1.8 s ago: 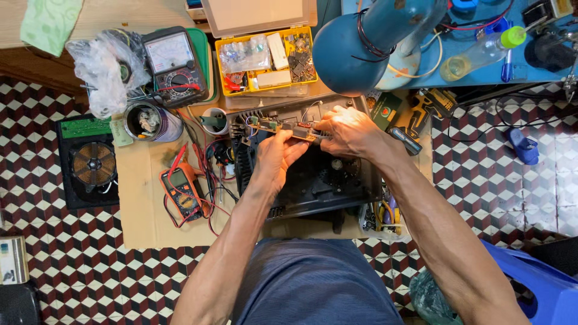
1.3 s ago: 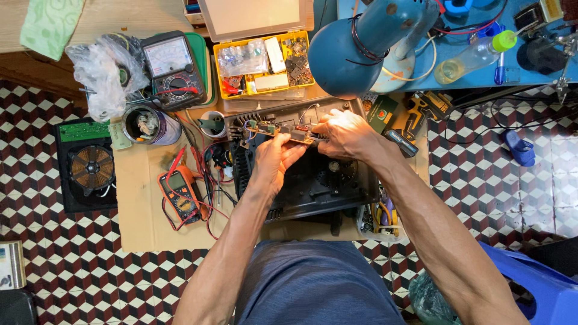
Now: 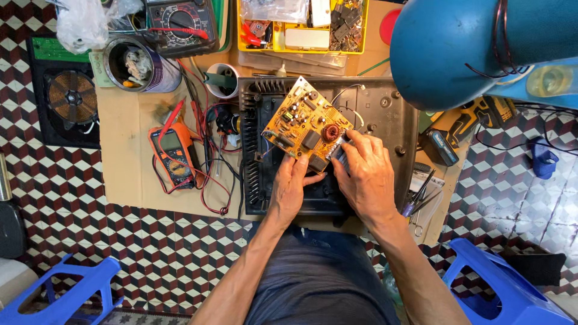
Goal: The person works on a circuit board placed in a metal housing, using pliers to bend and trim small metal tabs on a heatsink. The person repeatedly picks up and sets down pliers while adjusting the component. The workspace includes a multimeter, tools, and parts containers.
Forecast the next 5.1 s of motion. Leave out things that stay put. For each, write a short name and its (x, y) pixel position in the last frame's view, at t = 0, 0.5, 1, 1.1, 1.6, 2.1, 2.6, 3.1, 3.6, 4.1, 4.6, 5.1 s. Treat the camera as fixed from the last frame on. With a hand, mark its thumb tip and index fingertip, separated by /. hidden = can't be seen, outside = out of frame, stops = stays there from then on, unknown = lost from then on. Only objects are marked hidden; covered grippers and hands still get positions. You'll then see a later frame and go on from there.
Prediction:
right hand: (335, 163)/(343, 142) (334, 165)/(341, 144) (333, 165)/(340, 147) (333, 165)/(340, 147) (332, 165)/(340, 146) (333, 166)/(342, 145) (333, 166)/(341, 145) (334, 162)/(343, 144) (343, 164)/(354, 145) (343, 164)/(354, 147) stops

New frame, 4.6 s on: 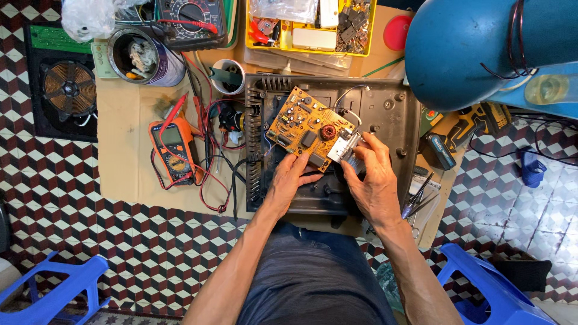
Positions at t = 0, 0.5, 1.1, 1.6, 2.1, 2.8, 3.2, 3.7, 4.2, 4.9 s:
orange circuit board with heatsink: (312, 129) (312, 130) (331, 137) stops
small black transistor: hidden hidden (335, 189) (335, 203) (339, 192) (344, 198) (345, 188) (345, 191) (338, 193) (339, 194)
left hand: (304, 154)/(314, 153) (303, 154)/(308, 147) (331, 197)/(332, 177) (320, 198)/(328, 188) (326, 187)/(332, 176) (333, 206)/(341, 179) (325, 195)/(330, 178) (331, 193)/(335, 183) (332, 198)/(332, 187) (329, 190)/(337, 181)
right hand: (343, 165)/(355, 151) (343, 165)/(356, 151) (333, 205)/(347, 187) (351, 223)/(355, 204) (364, 208)/(352, 195) (360, 199)/(349, 189) (353, 198)/(360, 180) (347, 200)/(350, 185) (340, 198)/(339, 192) (341, 200)/(342, 187)

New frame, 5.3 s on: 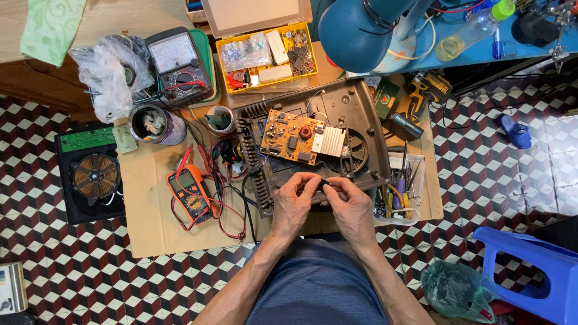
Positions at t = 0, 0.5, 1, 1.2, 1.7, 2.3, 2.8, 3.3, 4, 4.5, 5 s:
small black transistor: (323, 183) (324, 182) (327, 176) (331, 175) (284, 179) (300, 156) (320, 150) (307, 140) (337, 135) (322, 130) (326, 130)
yellow-handled needle-nose pliers: (394, 195) (394, 195) (394, 195) (394, 195) (394, 195) (395, 212) (487, 231) (400, 202) (384, 152) (356, 136) (357, 138)
left hand: (316, 180)/(318, 179) (316, 179)/(317, 178) (320, 179)/(327, 176) (323, 170)/(324, 171) (287, 173)/(285, 171) (298, 153)/(297, 152) (318, 149)/(316, 148) (300, 140)/(300, 138) (334, 139)/(329, 133) (319, 132)/(316, 129) (322, 133)/(321, 130)
right hand: (326, 188)/(326, 181) (327, 186)/(324, 182) (337, 179)/(332, 182) (333, 200)/(324, 202) (363, 201)/(366, 190) (369, 207)/(373, 213) (421, 195)/(396, 201) (358, 199)/(353, 200) (370, 167)/(369, 149) (354, 157)/(351, 137) (347, 159)/(347, 156)

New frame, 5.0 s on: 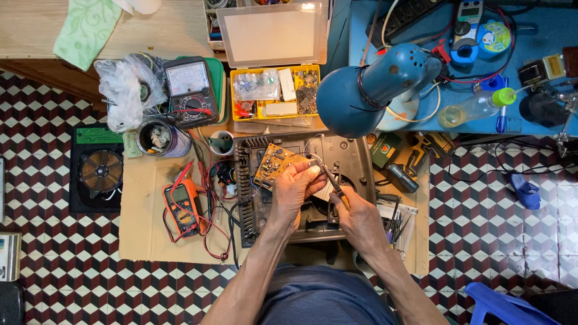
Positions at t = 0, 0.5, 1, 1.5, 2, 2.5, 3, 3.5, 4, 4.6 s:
small black transistor: (318, 166) (319, 170) (314, 166) (307, 163) (310, 171) stops
left hand: (313, 169)/(314, 164) (315, 172)/(317, 167) (309, 173)/(310, 167) (304, 171)/(297, 159) (305, 175)/(309, 170) (309, 174)/(313, 171) stops
right hand: (333, 199)/(335, 195) (334, 199)/(335, 185) (333, 207)/(336, 217) (326, 202)/(323, 209) (326, 201)/(325, 217) (327, 200)/(322, 211) (326, 204)/(321, 209) (326, 202)/(329, 210) (329, 203)/(328, 192) (327, 202)/(332, 203)

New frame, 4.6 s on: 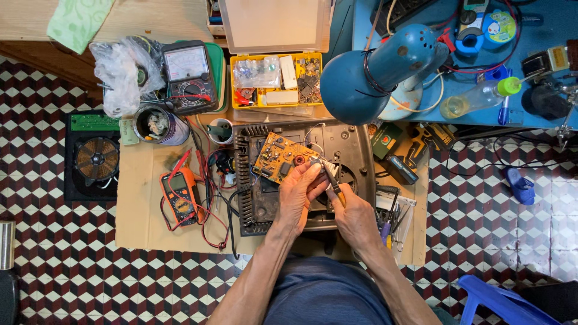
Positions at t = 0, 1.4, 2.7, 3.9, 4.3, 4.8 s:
yellow-handled needle-nose pliers: (336, 188) (334, 190) (336, 189) (333, 181) (333, 177) (334, 176)
right hand: (331, 193)/(336, 194) (329, 197)/(331, 192) (332, 197)/(337, 194) (328, 188)/(332, 188) (327, 182)/(332, 185) (329, 180)/(333, 180)

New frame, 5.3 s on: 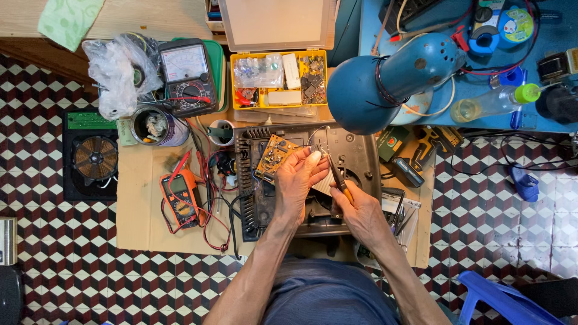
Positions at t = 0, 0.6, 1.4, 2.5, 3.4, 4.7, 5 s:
right hand: (336, 191)/(332, 190) (337, 191)/(337, 191) (337, 190)/(337, 202) (334, 193)/(331, 189) (335, 192)/(330, 190) (337, 188)/(331, 195) (335, 189)/(336, 205)

